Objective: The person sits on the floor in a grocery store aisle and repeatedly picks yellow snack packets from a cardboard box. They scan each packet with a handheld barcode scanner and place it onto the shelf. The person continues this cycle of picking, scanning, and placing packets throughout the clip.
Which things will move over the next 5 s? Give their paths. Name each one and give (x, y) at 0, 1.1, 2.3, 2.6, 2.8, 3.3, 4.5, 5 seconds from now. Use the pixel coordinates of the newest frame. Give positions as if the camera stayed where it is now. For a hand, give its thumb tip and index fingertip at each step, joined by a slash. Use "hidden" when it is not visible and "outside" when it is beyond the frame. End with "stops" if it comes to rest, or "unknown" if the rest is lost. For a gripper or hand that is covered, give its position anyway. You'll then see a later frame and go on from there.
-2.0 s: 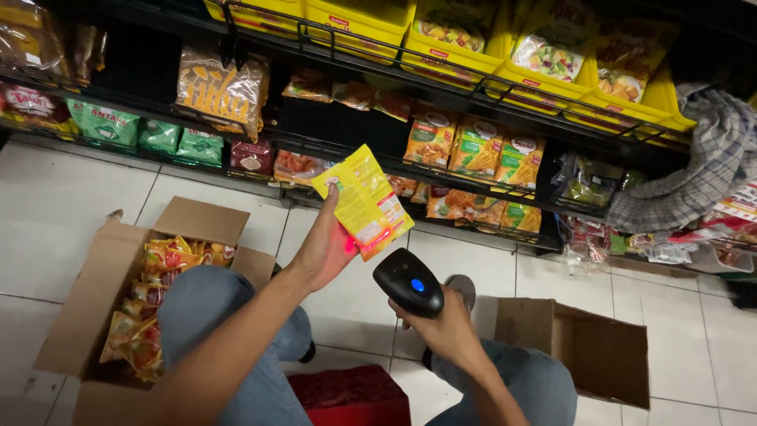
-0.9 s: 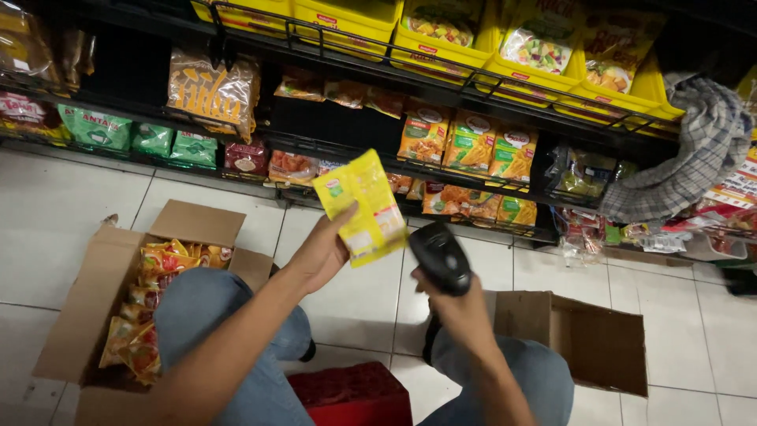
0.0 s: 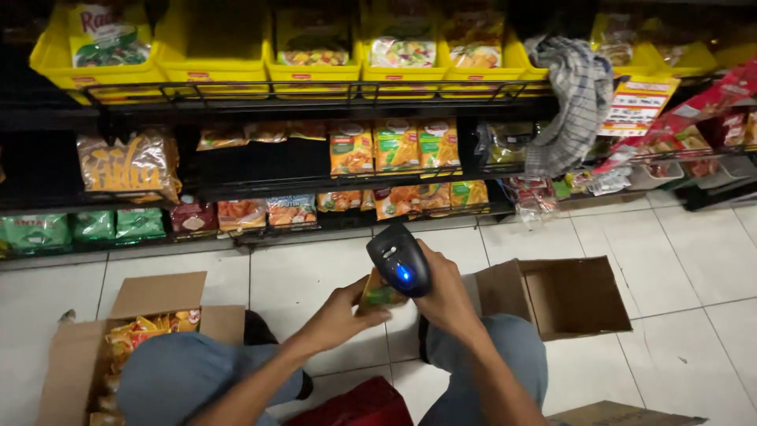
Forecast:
black handheld barcode scanner: (400, 260) (549, 222) (552, 225) (549, 222) (548, 221) (544, 218) (542, 211) (545, 212)
yellow-green Sasa packet: (378, 293) (412, 136) (435, 141) (433, 137) (432, 129) stops
left hand: (383, 302)/(390, 284) (396, 127)/(383, 132) (416, 182)/(420, 164) (414, 164)/(422, 162) (403, 165)/(419, 155) (398, 158)/(423, 157) (434, 153)/(456, 157) (427, 154)/(452, 157)
right hand: (405, 284)/(406, 249) (524, 216)/(526, 210) (526, 223)/(530, 214) (522, 221)/(527, 213) (522, 220)/(525, 212) (518, 218)/(522, 210) stops

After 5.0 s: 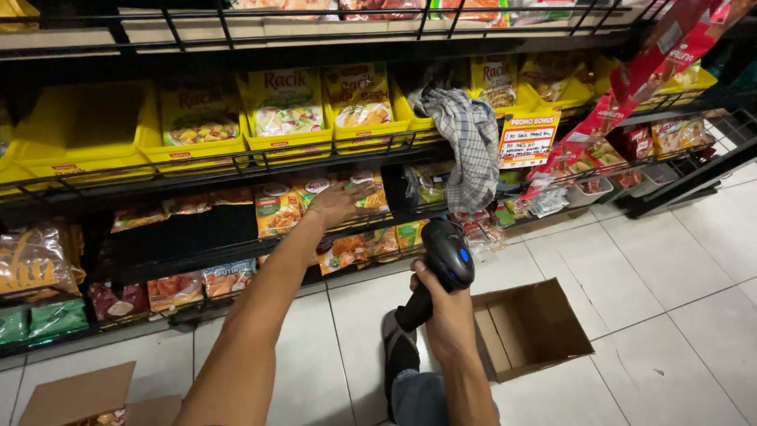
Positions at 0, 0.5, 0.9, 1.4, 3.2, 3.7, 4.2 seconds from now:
black handheld barcode scanner: (445, 263) (446, 263) (443, 263) (446, 265) (425, 279) (336, 299) (295, 327)
yellow-green Sasa packet: (317, 193) (331, 202) (331, 200) (329, 210) stops
yellow-green Sasa packet: hidden hidden hidden hidden outside outside (143, 335)
left hand: (352, 212)/(379, 210) (337, 212)/(346, 182) (324, 223)/(346, 190) (329, 218)/(339, 188) outside outside (76, 336)/(105, 328)
right hand: (417, 268)/(424, 259) (419, 268)/(422, 260) (415, 268)/(419, 261) (418, 273)/(423, 267) (422, 247)/(423, 241) (322, 316)/(326, 296) (273, 341)/(280, 315)

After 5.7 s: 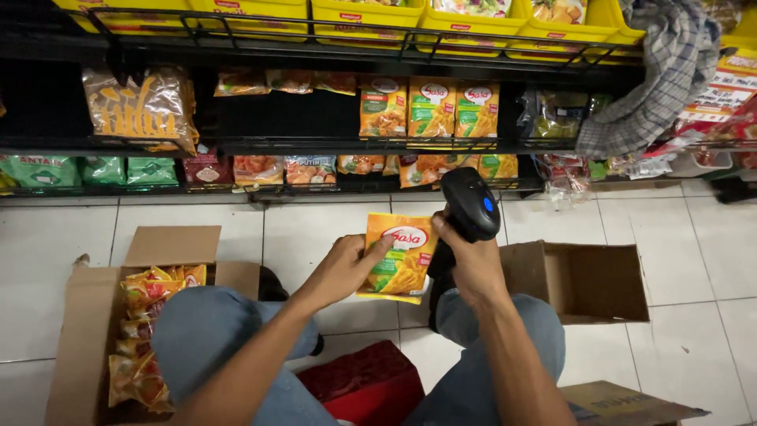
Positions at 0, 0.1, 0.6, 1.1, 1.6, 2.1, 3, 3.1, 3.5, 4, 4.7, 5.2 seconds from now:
black handheld barcode scanner: (468, 208) (473, 208) (453, 219) (435, 227) (390, 261) (390, 299) (354, 307) (353, 312) (351, 328) (374, 279) (398, 294) (505, 253)
yellow-green Sasa packet: (397, 257) (398, 259) (351, 193) (358, 198) (400, 220) (368, 222) (350, 209) (349, 209) (343, 203) (328, 193) (359, 227) (407, 222)
left hand: (391, 243)/(382, 267) (387, 239)/(374, 271) (322, 201)/(351, 193) (317, 203)/(345, 188) (364, 238)/(396, 248) (346, 210)/(372, 207) (306, 203)/(351, 193) (301, 203)/(350, 193) (322, 202)/(341, 193) (259, 194)/(322, 171) (336, 227)/(367, 215) (387, 248)/(394, 236)
right hand: (438, 224)/(446, 213) (437, 224)/(447, 213) (424, 229)/(425, 220) (401, 244)/(409, 234) (414, 275)/(406, 243) (413, 294)/(400, 271) (361, 327)/(349, 278) (366, 326)/(350, 286) (375, 333)/(359, 301) (358, 308)/(367, 310) (407, 291)/(409, 261) (462, 261)/(469, 253)

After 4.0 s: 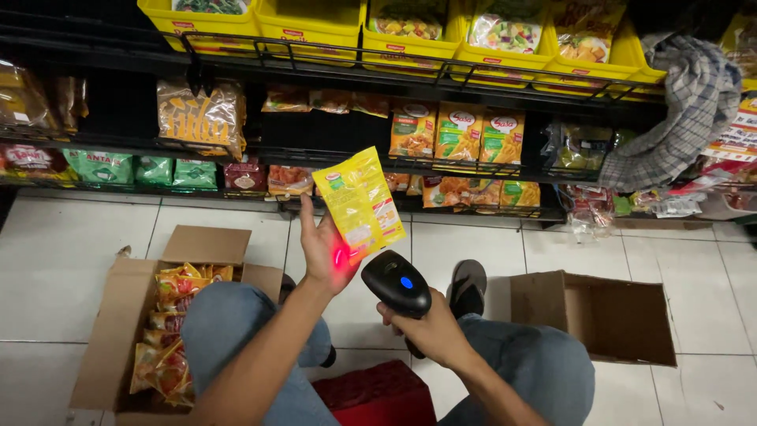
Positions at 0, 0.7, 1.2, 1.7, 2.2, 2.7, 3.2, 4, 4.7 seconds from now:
black handheld barcode scanner: (397, 285) (421, 298) (526, 269) (626, 257) (669, 262) (672, 257) (668, 250) (660, 251) (600, 250)
yellow-green Sasa packet: (358, 204) (382, 238) (425, 236) (415, 191) (490, 136) (490, 134) (504, 133) (505, 146) (505, 146)
left hand: (301, 196)/(357, 181) (366, 233)/(396, 224) (412, 257)/(418, 247) (424, 188)/(431, 181) (521, 129)/(513, 119) (521, 136)/(507, 130) (546, 156)/(553, 140) (522, 187)/(537, 156) (314, 223)/(316, 209)
right hand: (381, 311)/(388, 315) (429, 298)/(434, 268) (484, 273)/(491, 267) (592, 250)/(599, 245) (648, 248)/(649, 243) (654, 245)/(652, 237) (648, 238)/(646, 232) (640, 241)/(638, 233) (578, 240)/(576, 238)

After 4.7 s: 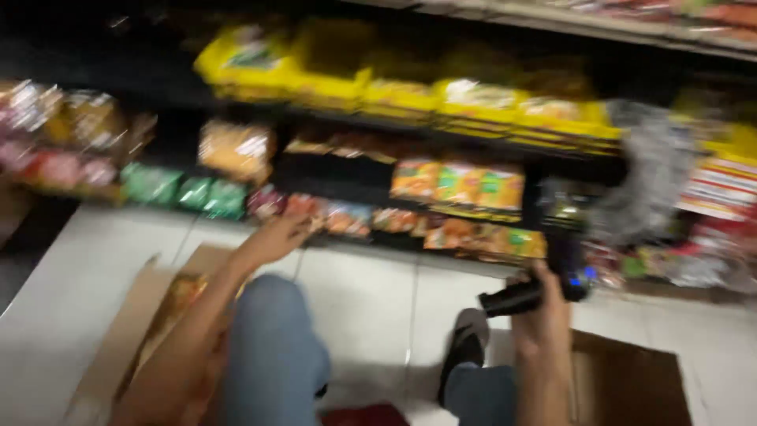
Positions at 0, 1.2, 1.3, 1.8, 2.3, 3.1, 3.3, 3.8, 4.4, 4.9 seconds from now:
black handheld barcode scanner: (561, 278) (461, 268) (457, 267) (441, 258) (420, 251) (474, 256) (476, 257) (486, 258) (460, 259) (389, 277)
orange-red Sasa packet: hidden (162, 381) (159, 385) (172, 293) (333, 235) (401, 274) (403, 274) (408, 275) (409, 259) (370, 297)
left hand: (310, 235)/(315, 223) (197, 350)/(187, 340) (196, 351)/(186, 340) (153, 296)/(146, 294) (300, 228)/(304, 217) (359, 285)/(360, 285) (364, 282)/(359, 284) (372, 288)/(362, 290) (373, 285)/(362, 252) (390, 316)/(393, 289)
right hand: (540, 267)/(539, 266) (446, 267)/(449, 263) (442, 267)/(446, 262) (422, 263)/(430, 253) (399, 259)/(406, 247) (441, 264)/(451, 257) (444, 264)/(456, 253) (453, 263)/(463, 255) (426, 270)/(433, 267) (374, 294)/(384, 279)

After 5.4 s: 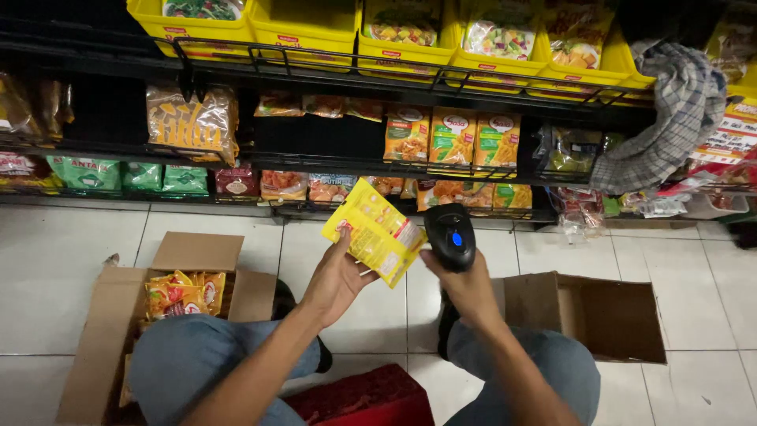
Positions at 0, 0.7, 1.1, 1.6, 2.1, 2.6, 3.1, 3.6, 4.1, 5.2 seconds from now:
black handheld barcode scanner: (450, 238) (438, 242) (432, 241) (404, 275) (437, 247) (456, 247) (430, 263) (543, 230) (571, 256) (537, 247)
orange-red Sasa packet: (375, 231) (382, 242) (355, 212) (348, 206) (350, 205) (393, 298) (397, 290) (367, 215) (354, 128) (373, 114)
left hand: (344, 230)/(374, 228) (384, 268)/(384, 246) (371, 265)/(343, 212) (363, 260)/(336, 204) (359, 256)/(333, 204) (379, 287)/(410, 294) (405, 304)/(404, 285) (367, 233)/(371, 220) (358, 145)/(351, 120) (377, 119)/(353, 106)
right hand: (423, 257)/(429, 253) (406, 256)/(410, 248) (408, 261)/(408, 256) (397, 306)/(403, 296) (415, 275)/(416, 271) (429, 267)/(433, 250) (437, 284)/(432, 236) (504, 245)/(510, 232) (534, 270)/(537, 258) (511, 260)/(526, 239)

